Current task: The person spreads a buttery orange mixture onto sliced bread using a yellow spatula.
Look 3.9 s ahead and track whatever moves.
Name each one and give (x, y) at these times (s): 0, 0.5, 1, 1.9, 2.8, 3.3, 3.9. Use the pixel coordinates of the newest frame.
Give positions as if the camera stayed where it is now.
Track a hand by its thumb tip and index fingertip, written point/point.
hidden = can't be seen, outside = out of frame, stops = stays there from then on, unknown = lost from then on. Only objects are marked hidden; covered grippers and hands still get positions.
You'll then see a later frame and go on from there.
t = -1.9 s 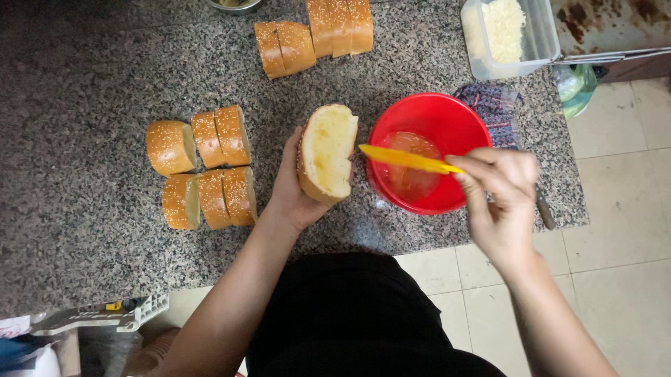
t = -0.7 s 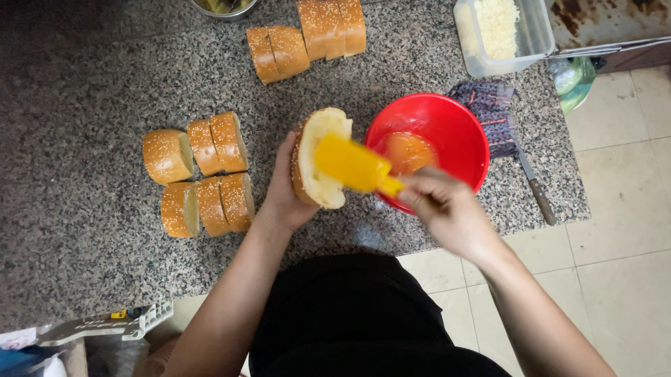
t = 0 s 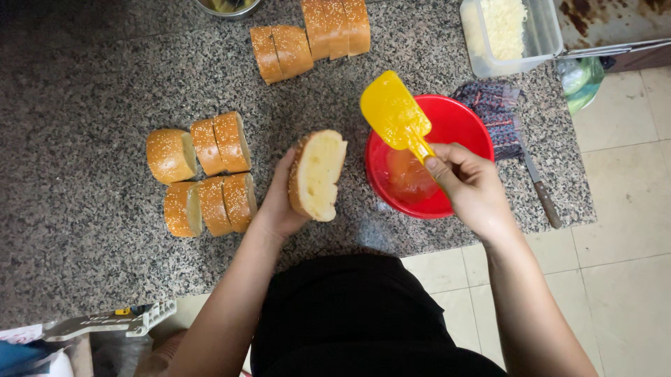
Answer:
yellow spatula: (405, 124) (408, 131) (416, 130) (406, 128) (415, 108) (464, 117) (426, 156)
sesame bread slice: (317, 175) (284, 155) (284, 131) (262, 142) stops
sesame bread slice: (265, 54) (265, 54) (265, 54) (265, 54) (261, 52) (253, 83) (322, 162)
left hand: (290, 149)/(328, 147) (282, 138)/(270, 138) (291, 124)/(252, 97) (299, 142)/(270, 74) (267, 60)/(260, 53) (225, 95)/(254, 81) (290, 163)/(322, 143)
right hand: (430, 163)/(420, 151) (428, 169)/(421, 158) (432, 168)/(427, 158) (425, 164)/(420, 156) (425, 142)/(421, 136) (489, 142)/(489, 132) (444, 170)/(445, 156)

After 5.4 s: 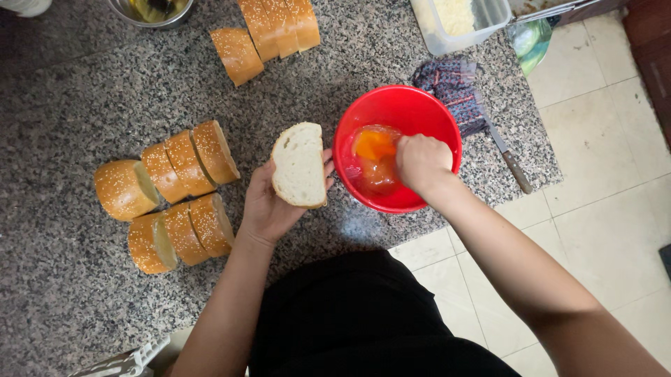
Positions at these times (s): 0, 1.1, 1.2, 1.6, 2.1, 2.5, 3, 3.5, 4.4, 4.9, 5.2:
yellow spatula: (386, 147) (383, 151) (382, 157) (376, 154) (375, 146) (376, 142) (387, 145) (351, 174) (364, 180) (373, 151) (370, 156)
sesame bread slice: (299, 164) (296, 164) (297, 164) (300, 165) (300, 164) (306, 167) (295, 166) (307, 168) (323, 177) (321, 170) (320, 167)
left hand: (269, 158)/(312, 139) (269, 157)/(311, 140) (269, 158)/(311, 140) (271, 159)/(312, 140) (270, 158)/(313, 140) (277, 161)/(316, 139) (257, 156)/(299, 136) (269, 152)/(309, 137) (292, 159)/(325, 145) (285, 158)/(320, 140) (283, 158)/(310, 133)
right hand: (407, 152)/(410, 157) (404, 155)/(407, 153) (399, 166)/(410, 162) (387, 162)/(395, 163) (385, 161)/(388, 150) (391, 158)/(394, 145) (416, 184)/(417, 161) (408, 192)/(384, 179) (403, 191)/(395, 177) (410, 177)/(407, 161) (405, 185)/(403, 171)

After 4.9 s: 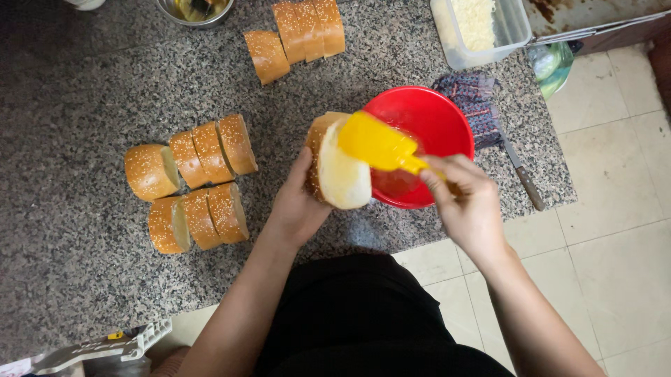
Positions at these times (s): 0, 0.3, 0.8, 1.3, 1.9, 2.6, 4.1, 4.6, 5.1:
yellow spatula: (390, 150) (386, 154) (397, 136) (408, 125) (404, 131) (366, 201) (383, 172) (379, 162) (371, 157)
sesame bread slice: (339, 160) (338, 157) (337, 161) (340, 173) (334, 173) (327, 166) (327, 155) (331, 157) (331, 160)
left hand: (306, 149)/(340, 136) (304, 149)/(331, 129) (303, 148)/(336, 134) (309, 148)/(342, 146) (306, 148)/(338, 146) (301, 139)/(333, 139) (296, 131)/(331, 127) (301, 133)/(338, 131) (303, 134)/(338, 131)
right hand: (424, 176)/(422, 162) (419, 184)/(418, 171) (431, 165)/(426, 148) (447, 148)/(443, 135) (448, 151)/(443, 138) (421, 201)/(401, 193) (432, 186)/(413, 174) (429, 183)/(411, 166) (421, 180)/(404, 162)

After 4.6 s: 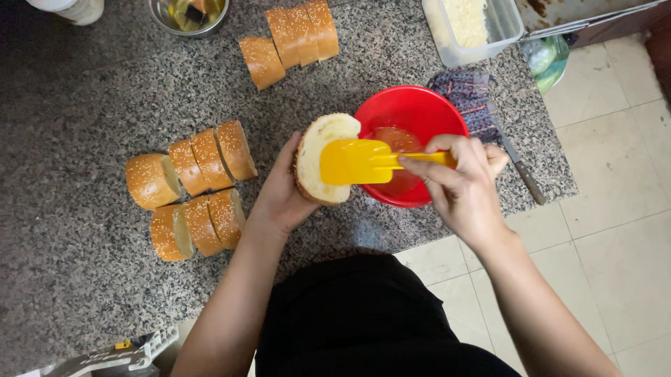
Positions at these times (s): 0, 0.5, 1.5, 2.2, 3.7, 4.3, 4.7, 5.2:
yellow spatula: (373, 161) (365, 156) (419, 148) (396, 154) (383, 149) (384, 156) (381, 150) (384, 131)
sesame bread slice: (326, 158) (327, 161) (301, 186) (313, 197) (313, 190) (324, 190) (321, 194) (303, 179)
left hand: (296, 136)/(333, 132) (297, 136)/(333, 133) (316, 188)/(305, 163) (295, 211)/(329, 197) (321, 200)/(297, 163) (332, 192)/(296, 170) (322, 190)/(307, 178) (271, 171)/(299, 161)
right hand: (424, 180)/(405, 164) (416, 177)/(398, 160) (452, 154)/(444, 146) (418, 150)/(418, 153) (397, 162)/(399, 151) (403, 165)/(405, 165) (395, 162)/(394, 148) (414, 152)/(410, 133)

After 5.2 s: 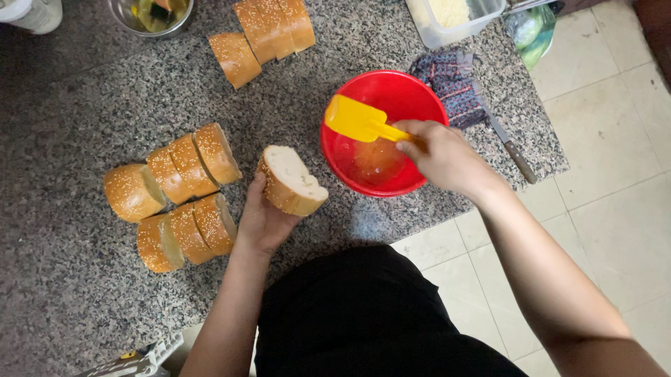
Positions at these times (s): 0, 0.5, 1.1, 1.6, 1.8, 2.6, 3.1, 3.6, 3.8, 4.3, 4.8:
yellow spatula: (369, 125) (348, 159) (383, 181) (386, 141) (366, 174) (380, 138) (382, 115) (387, 144) (386, 148) (379, 154) (365, 151)
sesame bread slice: (291, 180) (307, 183) (310, 188) (318, 195) (318, 193) (319, 199) (308, 198) (296, 192) (295, 189) (297, 186) (301, 186)
left hand: (257, 175)/(286, 161) (257, 175)/(310, 144) (268, 185)/(316, 161) (280, 202)/(325, 164) (285, 208)/(314, 141) (277, 188)/(329, 163) (265, 180)/(321, 161) (257, 177)/(304, 152) (256, 175)/(302, 152) (259, 172)/(307, 153) (263, 172)/(311, 155)
right hand: (402, 145)/(396, 125) (398, 165)/(384, 155) (425, 191)/(412, 173) (432, 161)/(423, 144) (418, 186)/(406, 170) (428, 149)/(417, 134) (429, 128)/(418, 112) (411, 135)/(414, 142) (406, 142)/(409, 141) (402, 143)/(403, 147) (390, 149)/(390, 148)

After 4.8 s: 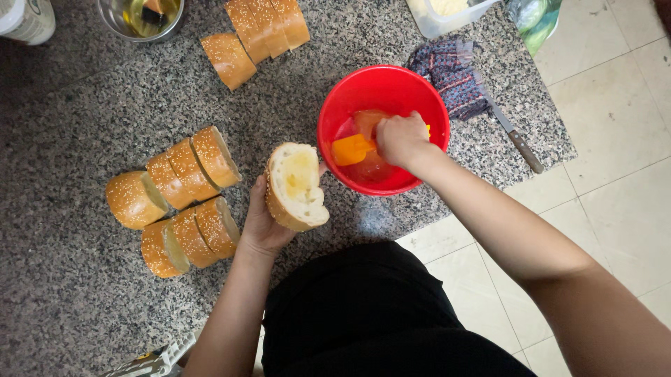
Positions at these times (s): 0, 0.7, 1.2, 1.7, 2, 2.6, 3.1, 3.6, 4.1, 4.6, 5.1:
yellow spatula: (363, 147) (364, 133) (347, 153) (375, 188) (367, 187) (339, 154) (353, 167) (345, 181) (346, 156) (350, 195) (346, 157)
sesame bread slice: (297, 186) (294, 187) (289, 175) (280, 181) (292, 183) (304, 203) (282, 185) (269, 175) (289, 180) (287, 178) (303, 198)
left hand: (257, 174)/(306, 154) (254, 175)/(302, 153) (242, 170)/(289, 147) (233, 175)/(281, 147) (247, 179)/(291, 150) (261, 195)/(314, 165) (244, 199)/(275, 134) (234, 196)/(250, 128) (245, 191)/(283, 155) (245, 179)/(290, 146) (262, 195)/(306, 160)
right hand: (388, 143)/(388, 142) (398, 128)/(388, 122) (399, 164)/(381, 143) (433, 172)/(409, 171) (408, 187)/(396, 170) (386, 157)/(376, 141) (402, 174)/(390, 160) (395, 186)/(385, 172) (394, 161)/(384, 147) (407, 187)/(392, 174) (397, 158)/(386, 145)

